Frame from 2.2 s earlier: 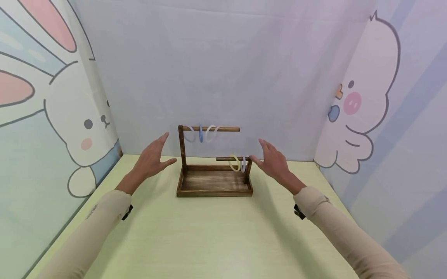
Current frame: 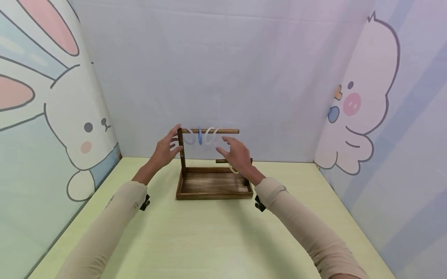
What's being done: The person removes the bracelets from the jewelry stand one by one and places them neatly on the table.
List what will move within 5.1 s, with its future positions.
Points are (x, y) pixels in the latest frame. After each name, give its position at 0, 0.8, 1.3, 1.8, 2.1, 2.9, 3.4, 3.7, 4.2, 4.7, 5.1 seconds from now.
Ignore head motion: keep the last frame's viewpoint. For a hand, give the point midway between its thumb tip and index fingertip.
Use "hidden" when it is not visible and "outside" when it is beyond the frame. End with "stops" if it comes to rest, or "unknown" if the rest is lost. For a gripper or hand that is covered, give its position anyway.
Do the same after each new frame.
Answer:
pale pink translucent bracelet: (214, 136) (214, 136) (214, 136) (214, 137) (217, 137) (224, 137) (230, 137) (234, 137) (239, 136) (241, 133) (246, 132)
right hand: (218, 143) (214, 142) (210, 142) (211, 144) (215, 143) (224, 136) (230, 136) (233, 135) (238, 134) (245, 131) (251, 129)

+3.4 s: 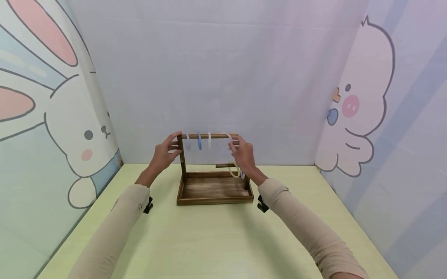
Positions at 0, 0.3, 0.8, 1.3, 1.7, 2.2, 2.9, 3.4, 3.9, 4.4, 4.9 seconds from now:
pale pink translucent bracelet: (229, 142) (233, 141) (238, 141) (240, 138) (245, 136) (254, 140) (262, 156) (263, 167) (259, 179) (248, 189) (231, 197)
right hand: (229, 140) (232, 140) (238, 138) (245, 135) (250, 133) (260, 138) (269, 154) (269, 166) (263, 177) (255, 186) (236, 195)

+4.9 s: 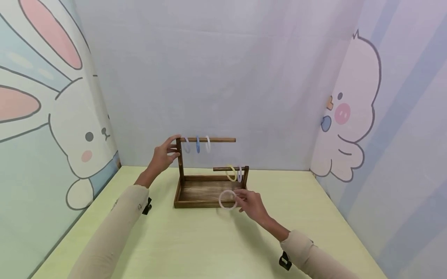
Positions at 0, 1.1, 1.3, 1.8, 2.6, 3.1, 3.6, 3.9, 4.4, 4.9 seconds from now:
pale pink translucent bracelet: (228, 199) (191, 215) (185, 216) (183, 217) stops
right hand: (233, 198) (194, 213) (190, 213) (188, 215) (189, 215) (193, 212) (204, 195) (207, 185) (210, 170) (213, 160)

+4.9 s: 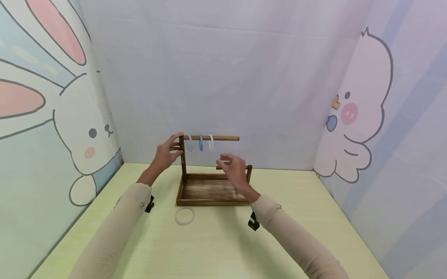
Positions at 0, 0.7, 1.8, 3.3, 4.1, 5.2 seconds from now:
white bracelet: (211, 143) (211, 143) (212, 143) (231, 144) (238, 144) (247, 150)
right hand: (217, 158) (214, 151) (216, 144) (236, 143) (245, 144) (254, 151)

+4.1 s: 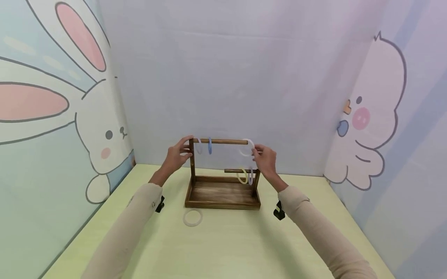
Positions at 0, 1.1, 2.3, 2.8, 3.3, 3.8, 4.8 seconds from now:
white bracelet: (246, 147) (255, 154) (242, 164) (233, 173) (226, 182) (219, 197) (213, 213)
right hand: (253, 148) (263, 154) (249, 165) (241, 172) (233, 181) (224, 196) (218, 212)

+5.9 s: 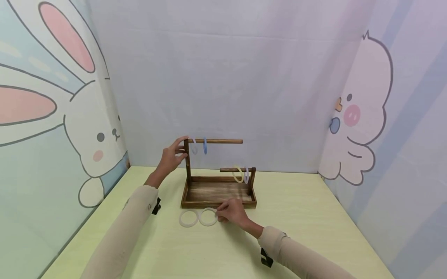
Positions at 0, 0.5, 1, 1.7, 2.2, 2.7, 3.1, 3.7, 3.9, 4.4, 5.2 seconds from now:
right hand: (215, 215) (216, 216) (217, 204) (214, 179) (214, 167) (210, 159) (208, 154) (204, 151) (203, 150) (205, 151) (214, 149)

